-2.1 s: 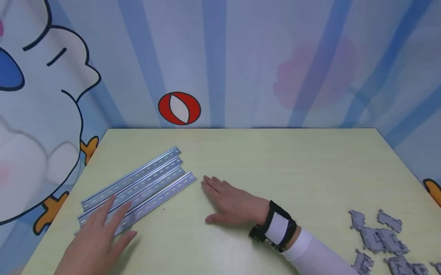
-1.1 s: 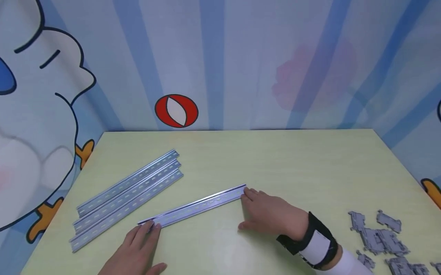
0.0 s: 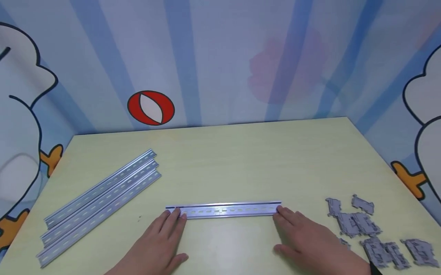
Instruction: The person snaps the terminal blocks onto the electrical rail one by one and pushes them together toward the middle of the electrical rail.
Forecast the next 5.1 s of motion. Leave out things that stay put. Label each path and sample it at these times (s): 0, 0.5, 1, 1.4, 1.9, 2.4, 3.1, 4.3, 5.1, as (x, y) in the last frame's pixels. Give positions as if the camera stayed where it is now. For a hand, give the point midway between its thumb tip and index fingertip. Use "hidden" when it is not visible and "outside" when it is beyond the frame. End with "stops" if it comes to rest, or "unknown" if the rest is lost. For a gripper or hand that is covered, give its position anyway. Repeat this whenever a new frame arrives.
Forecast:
slotted metal rail: (224, 210) (224, 210) (226, 213) (230, 217) stops
gray terminal block: (333, 207) (334, 204) (326, 205) (315, 203) (293, 205) (290, 208) (287, 207) (270, 208) (244, 208)
left hand: (189, 227) (189, 227) (190, 230) (194, 234) stops
right hand: (271, 221) (324, 202) (317, 201) (307, 195) (288, 202) (287, 206) (284, 205) (267, 206) (243, 209)

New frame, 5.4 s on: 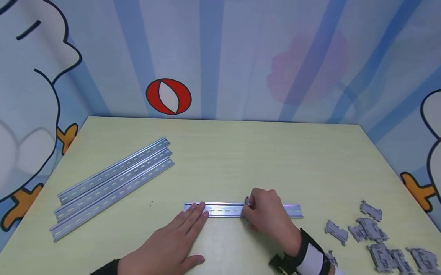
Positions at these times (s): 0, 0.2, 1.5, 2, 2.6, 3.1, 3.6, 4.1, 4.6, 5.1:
gray terminal block: (247, 203) (242, 203) (232, 209) stops
gray terminal block: (331, 258) (331, 258) (331, 258) (331, 258) (322, 258) (322, 241) (327, 236) (317, 224) (307, 211) (302, 210)
right hand: (247, 204) (242, 204) (256, 198) (302, 221) (310, 248) (307, 237) (311, 231) (311, 215) (301, 208) (295, 206)

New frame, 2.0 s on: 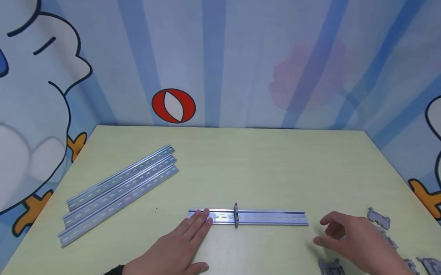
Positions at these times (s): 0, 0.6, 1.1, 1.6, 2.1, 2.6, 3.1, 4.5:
gray terminal block: (331, 267) (328, 266) (328, 248) (333, 243) (323, 230) (311, 217) (305, 216) (302, 215)
right hand: (307, 228) (317, 256) (314, 245) (317, 238) (316, 222) (305, 215) (300, 212) (298, 210)

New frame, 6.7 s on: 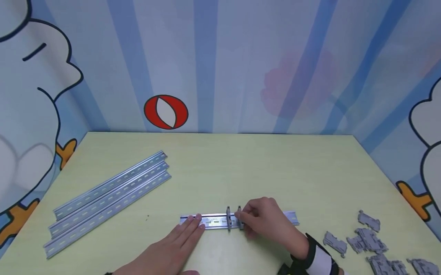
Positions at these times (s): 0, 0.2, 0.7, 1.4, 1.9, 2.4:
slotted metal rail: (235, 221) (224, 221) (223, 221) (240, 222) stops
gray terminal block: (336, 244) (336, 244) (336, 244) (336, 244) (330, 240) (321, 237)
right hand: (237, 214) (230, 214) (234, 212) (308, 217) (318, 231) (309, 226)

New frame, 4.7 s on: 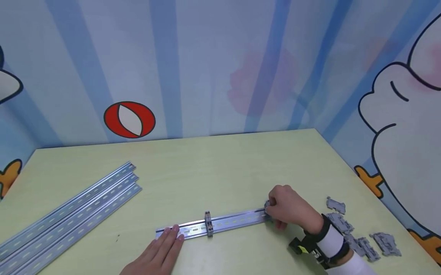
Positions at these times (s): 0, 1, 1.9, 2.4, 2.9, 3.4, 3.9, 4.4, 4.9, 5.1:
slotted metal rail: (218, 224) (218, 225) (217, 223) (215, 224) (214, 224) (214, 224) (216, 223) (218, 228) (218, 222) (219, 214)
gray terminal block: (207, 224) (207, 224) (207, 224) (207, 224) (207, 224) (207, 224) (207, 223) (207, 228) (207, 221) (209, 213)
gray terminal block: (210, 224) (210, 224) (210, 224) (210, 224) (210, 224) (210, 224) (209, 223) (210, 228) (210, 220) (212, 213)
gray terminal block: (268, 209) (267, 213) (236, 217) (220, 220) (215, 221) (213, 221) (212, 222) (213, 228) (213, 220) (214, 213)
left hand: (189, 251) (187, 252) (186, 252) (188, 250) (187, 250) (187, 249) (172, 224) (166, 226) (166, 222) (167, 212)
right hand: (268, 205) (261, 203) (232, 208) (217, 211) (214, 211) (216, 210) (258, 203) (263, 209) (264, 202) (265, 195)

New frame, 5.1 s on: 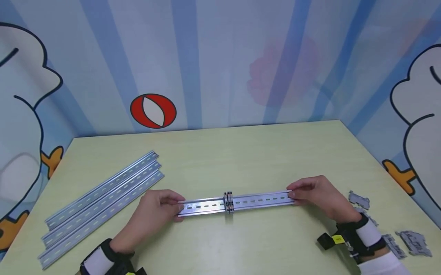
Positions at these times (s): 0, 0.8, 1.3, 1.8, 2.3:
slotted metal rail: (236, 203) (266, 167) (270, 168) stops
gray terminal block: (226, 202) (257, 163) (261, 164) stops
gray terminal block: (229, 202) (260, 163) (263, 164) stops
gray terminal block: (232, 202) (262, 163) (266, 165) stops
left hand: (188, 199) (223, 165) (228, 165) (228, 164) (218, 156)
right hand: (282, 187) (305, 160) (309, 162) (308, 162) (289, 152)

